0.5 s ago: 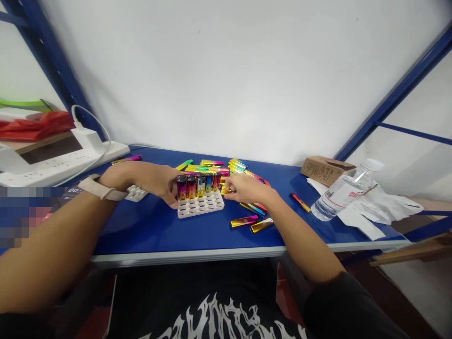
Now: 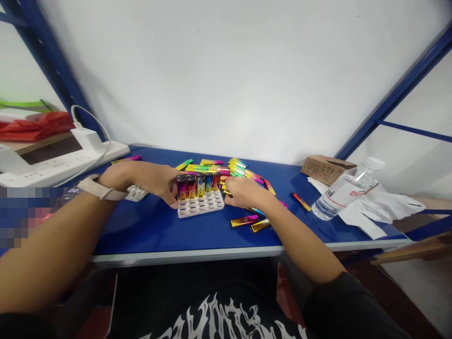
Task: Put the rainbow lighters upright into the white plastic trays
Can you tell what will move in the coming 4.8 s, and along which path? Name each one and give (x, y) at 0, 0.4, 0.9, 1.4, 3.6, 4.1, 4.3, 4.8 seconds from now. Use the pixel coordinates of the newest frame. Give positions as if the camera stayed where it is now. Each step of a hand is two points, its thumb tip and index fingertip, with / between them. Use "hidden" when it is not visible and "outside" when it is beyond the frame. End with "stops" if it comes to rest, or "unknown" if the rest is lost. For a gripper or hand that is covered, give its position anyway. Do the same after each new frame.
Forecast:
red and gold lighter: hidden (226, 176) (228, 176) (223, 151) (210, 185) stops
right hand: (228, 197)/(232, 198) (223, 180)/(225, 180) (223, 166)/(223, 169) (227, 154)/(232, 156) (205, 184)/(210, 185) (208, 183)/(208, 176) (228, 165)/(227, 171) (232, 196)/(234, 194)

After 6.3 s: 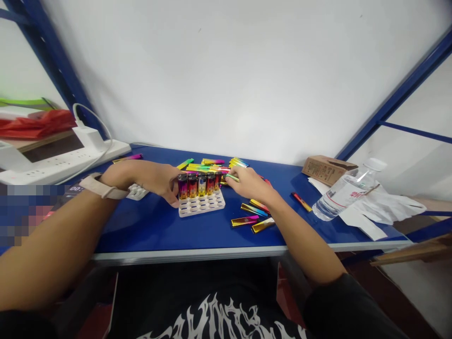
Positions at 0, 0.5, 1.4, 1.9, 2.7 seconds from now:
green and gold lighter: (232, 177) (234, 166) (239, 165) (231, 172) (218, 185)
right hand: (226, 179)/(233, 183) (228, 151)/(231, 170) (236, 150)/(237, 171) (217, 170)/(222, 173) (216, 180)/(217, 177)

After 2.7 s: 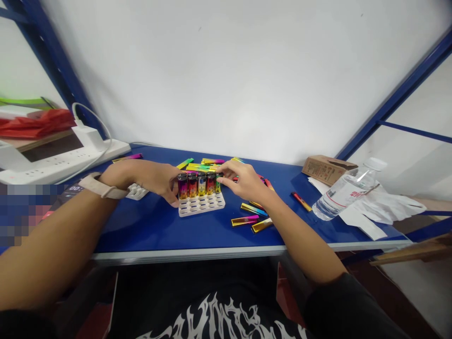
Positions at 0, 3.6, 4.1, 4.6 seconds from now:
magenta and gold lighter: (245, 220) (232, 171) (233, 170) (212, 177)
right hand: (217, 180)/(217, 177) (225, 152)/(229, 179) (227, 153)/(226, 175) (206, 174)/(210, 180)

